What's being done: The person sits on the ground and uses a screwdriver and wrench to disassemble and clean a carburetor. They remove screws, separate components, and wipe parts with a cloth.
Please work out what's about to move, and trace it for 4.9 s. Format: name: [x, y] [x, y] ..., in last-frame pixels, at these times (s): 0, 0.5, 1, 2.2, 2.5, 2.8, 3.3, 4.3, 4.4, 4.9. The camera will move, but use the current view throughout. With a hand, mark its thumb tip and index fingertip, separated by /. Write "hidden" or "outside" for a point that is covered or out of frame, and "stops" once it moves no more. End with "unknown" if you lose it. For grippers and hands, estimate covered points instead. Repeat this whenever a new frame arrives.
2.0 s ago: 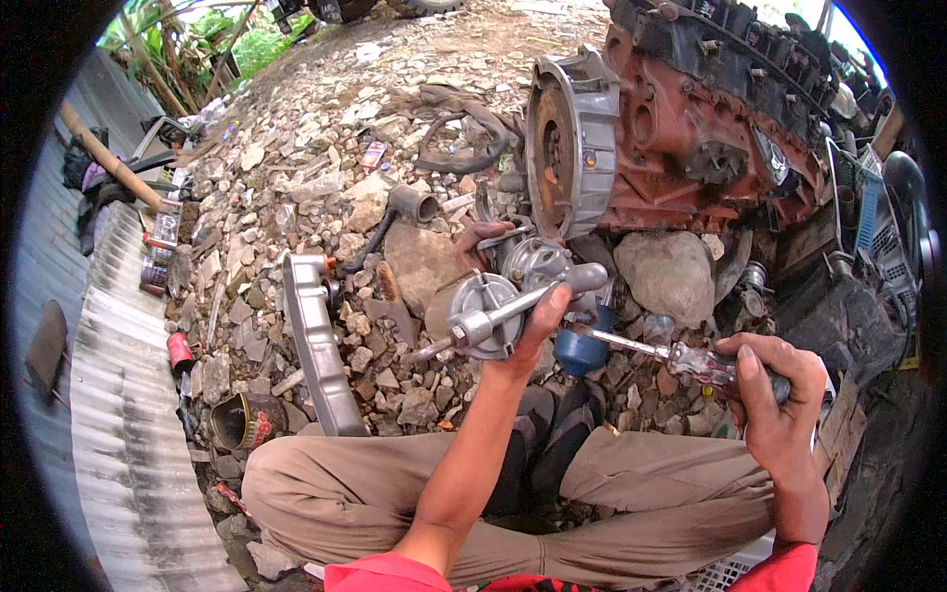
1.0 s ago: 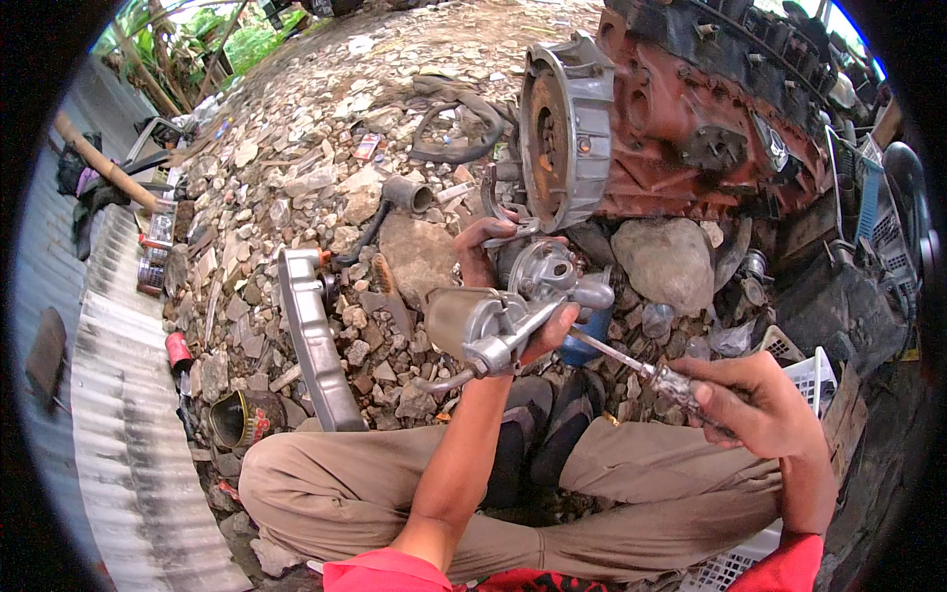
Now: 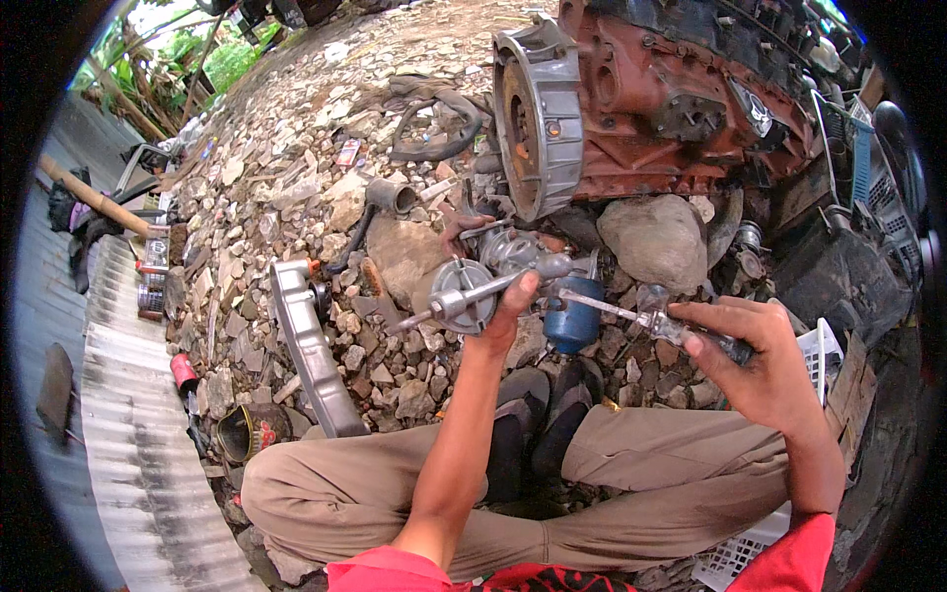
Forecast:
silver carburetor-like pump with clear bowl: [496, 275] [496, 275] [499, 275] [505, 266] [506, 269] [507, 268] [510, 270] [518, 280] [521, 281] [502, 272]
clear-handled screwdriver: [660, 323] [647, 330] [647, 333] [649, 331] [647, 332] [648, 330] [647, 333] [648, 343] [648, 349] [656, 340]
left hand: [534, 274]/[485, 227] [538, 276]/[492, 224] [542, 276]/[494, 229] [534, 272]/[509, 229] [539, 274]/[519, 226] [536, 272]/[531, 233] [542, 275]/[523, 233] [583, 284]/[525, 228] [587, 285]/[531, 229] [525, 275]/[523, 241]
right hand: [690, 352]/[681, 314] [682, 362]/[670, 320] [682, 362]/[672, 321] [683, 357]/[673, 320] [682, 357]/[672, 320] [683, 357]/[675, 319] [681, 357]/[674, 323] [683, 370]/[682, 333] [679, 371]/[679, 334] [679, 360]/[678, 338]

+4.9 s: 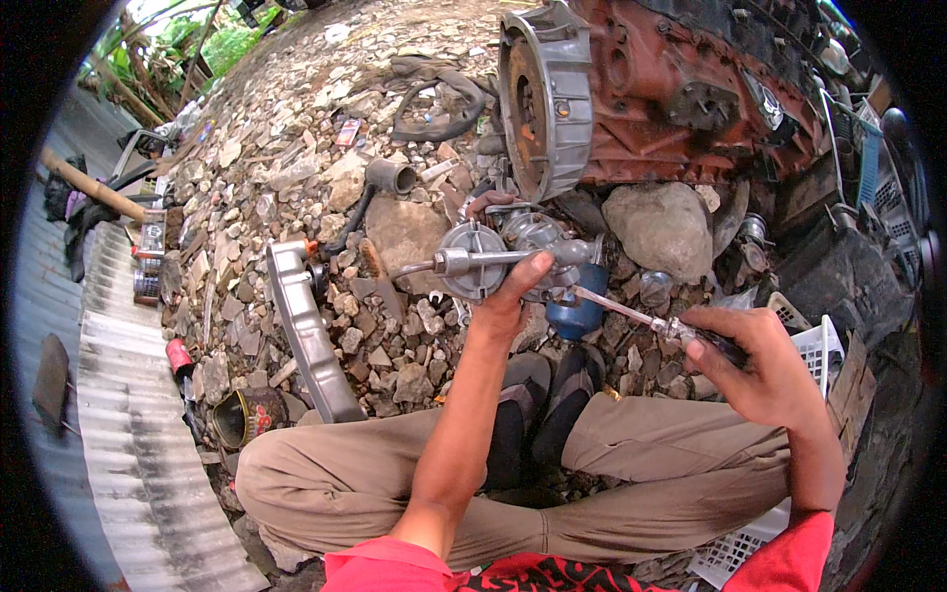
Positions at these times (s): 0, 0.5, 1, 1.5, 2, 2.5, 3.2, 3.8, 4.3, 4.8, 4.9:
silver carburetor-like pump with clear bowl: [511, 253] [522, 257] [534, 265] [541, 271] [549, 274] [558, 274] [555, 264] [518, 245] [525, 250] stops
clear-handled screwdriver: [669, 329] [665, 339] [672, 344] [672, 351] [672, 351] [673, 337] [673, 314] [663, 341] stops
left hand: [536, 256]/[533, 223] [563, 263]/[526, 206] [590, 282]/[538, 211] [604, 294]/[553, 216] [614, 303]/[575, 221] [615, 305]/[591, 263] [604, 271]/[581, 242] [544, 247]/[524, 209] [563, 257]/[536, 209] stops
right hand: [692, 351]/[691, 328] [687, 353]/[684, 345] [694, 358]/[691, 347] [696, 363]/[693, 355] [697, 362]/[691, 350] [690, 339]/[691, 346] [705, 334]/[693, 298] [685, 378]/[679, 342] [678, 353]/[664, 344] [678, 350]/[673, 364] [678, 351]/[676, 365]

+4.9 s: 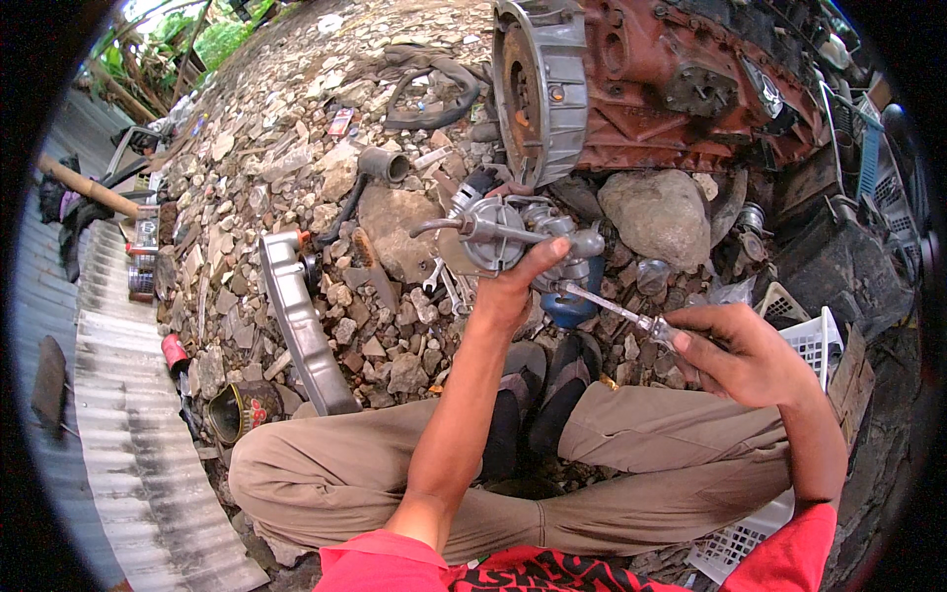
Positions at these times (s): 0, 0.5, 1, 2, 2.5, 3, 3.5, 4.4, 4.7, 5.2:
silver carburetor-like pump with clear bowl: [522, 237] [530, 240] [531, 240] [510, 238] [515, 245] [528, 249] [537, 252] [522, 241] [525, 236] [534, 242]
clear-handled screwdriver: [657, 329] [657, 329] [651, 327] [647, 330] [649, 336] [654, 323] [665, 316] [676, 295] [657, 325] [654, 335]
left hand: [557, 244]/[527, 195] [569, 249]/[534, 198] [570, 254]/[536, 200] [539, 241]/[522, 196] [557, 251]/[518, 190] [581, 258]/[530, 201] [599, 261]/[543, 200] [561, 244]/[523, 193] [563, 242]/[560, 212] [576, 251]/[571, 219]
right hand: [676, 341]/[674, 355] [674, 344]/[663, 325] [674, 353]/[655, 313] [674, 348]/[647, 316] [674, 346]/[647, 322] [678, 341]/[652, 311] [683, 338]/[678, 304] [685, 318]/[680, 280] [668, 348]/[657, 311] [667, 360]/[647, 319]

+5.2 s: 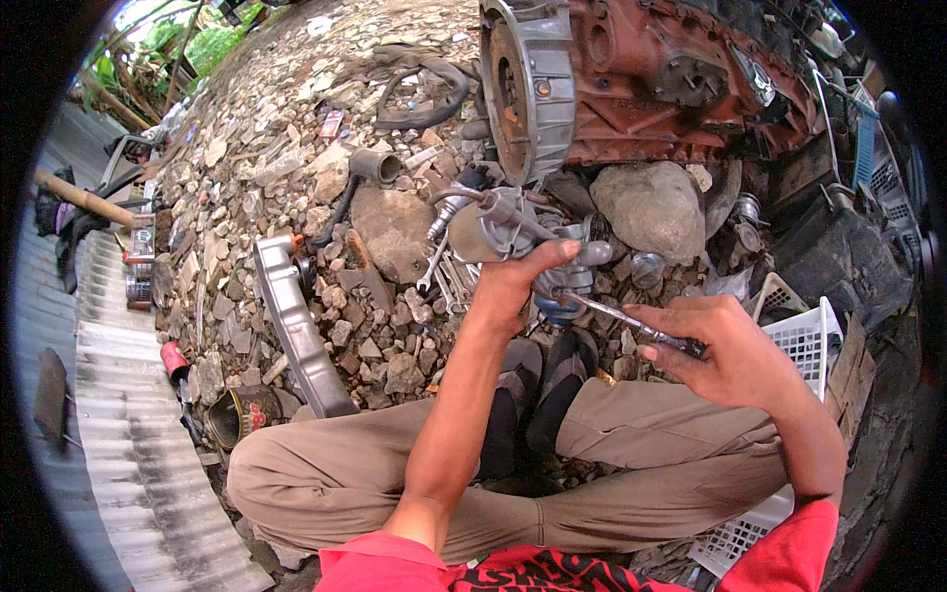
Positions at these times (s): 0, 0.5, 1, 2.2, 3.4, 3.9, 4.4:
silver carburetor-like pump with clear bowl: [524, 238] [529, 239] [552, 254] [577, 260] [565, 250] stops
left hand: [566, 247]/[561, 215] [581, 251]/[556, 218] [602, 271]/[572, 235] [625, 283]/[603, 242] [603, 238]/[614, 245] stops
right hand: [660, 356]/[640, 314] [661, 353]/[640, 311] [668, 342]/[645, 315] [654, 336]/[658, 328] [625, 322]/[624, 290] [622, 326]/[617, 302] [621, 324]/[624, 302]

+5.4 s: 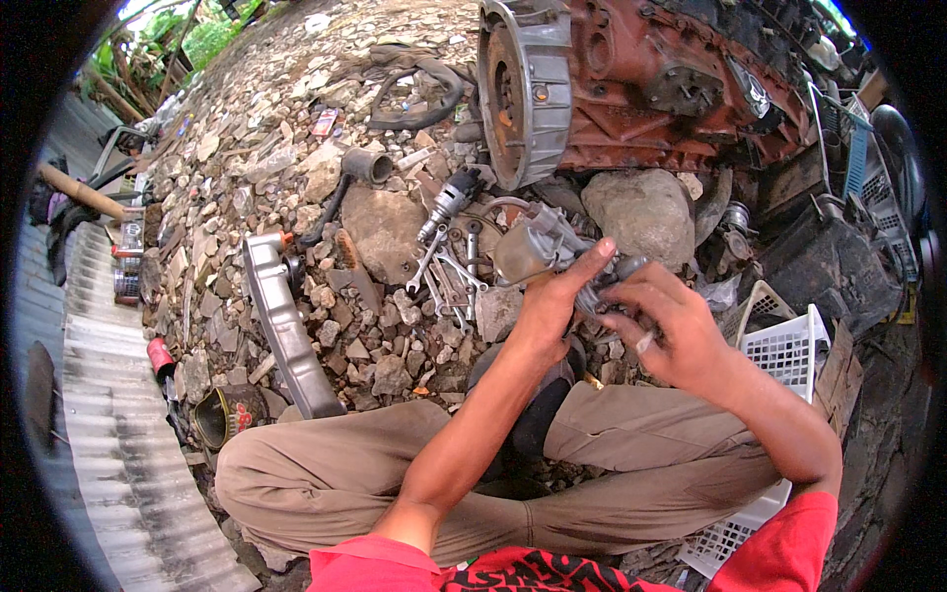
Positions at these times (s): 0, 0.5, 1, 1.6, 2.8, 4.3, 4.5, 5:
silver carburetor-like pump with clear bowl: [558, 253] [559, 254] [559, 254] [558, 252] [561, 253] [556, 252] [555, 249] [538, 248]
clear-handled screwdriver: [645, 342] [637, 353] [644, 346] [644, 341] [645, 337] [651, 334] [662, 312] [663, 360]
small metal screw: hidden hidden hidden hidden hidden hidden [609, 304] [626, 284]
left hand: [599, 244]/[597, 239] [603, 244]/[606, 256] [606, 244]/[606, 253] [604, 242]/[605, 251] [609, 247]/[599, 246] [606, 247]/[590, 243] [596, 242]/[593, 236] [576, 225]/[579, 230]
right hand: [617, 327]/[615, 297] [619, 328]/[614, 302] [626, 329]/[617, 294] [622, 324]/[616, 298] [624, 325]/[617, 300] [626, 315]/[617, 296] [624, 309]/[621, 291] [636, 285]/[615, 310]

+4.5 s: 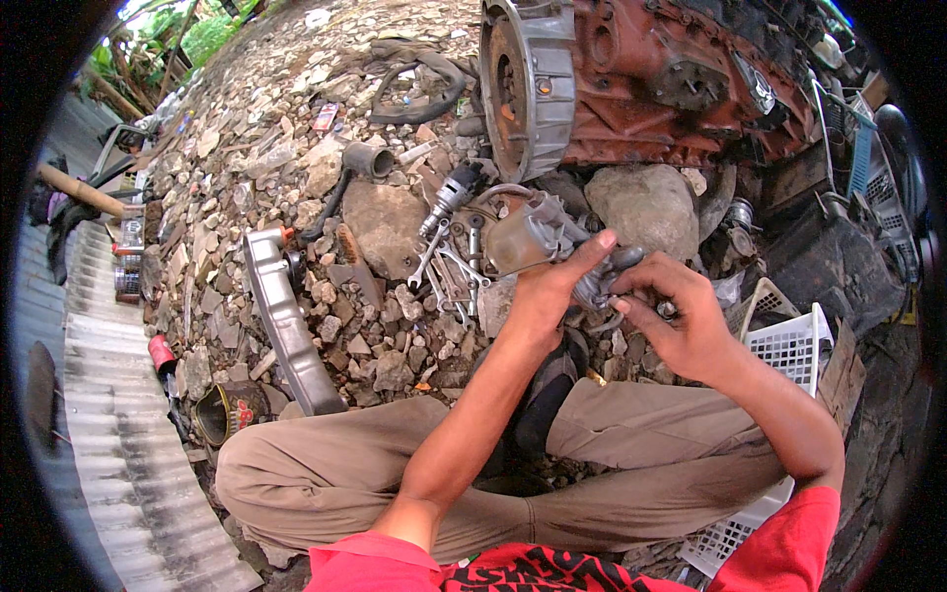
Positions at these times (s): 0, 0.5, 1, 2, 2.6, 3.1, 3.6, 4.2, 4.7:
silver carburetor-like pump with clear bowl: [558, 244] [540, 243] [543, 241] [546, 250] [543, 246] [543, 246] [560, 255] [541, 264] [545, 275]
clear-handled screwdriver: [666, 309] [667, 358] [688, 334] [712, 341] [717, 344] [714, 337] [709, 347] [722, 340] [702, 338]
small metal screw: [613, 300] [630, 280] [684, 233] [748, 264] [741, 266] [734, 263] [715, 272] [704, 274] [667, 273]
left hand: [600, 238]/[596, 231] [579, 220]/[582, 225] [570, 218]/[572, 217] [573, 224]/[581, 223] [571, 215]/[582, 222] [578, 223]/[588, 225] [531, 214]/[590, 212] [494, 236]/[586, 211] [561, 294]/[586, 203]
right hand: [627, 305]/[625, 287] [640, 281]/[618, 307] [712, 245]/[683, 243] [761, 281]/[746, 269] [753, 282]/[745, 268] [742, 278]/[740, 268] [721, 292]/[724, 266] [715, 288]/[702, 274] [676, 290]/[677, 268]

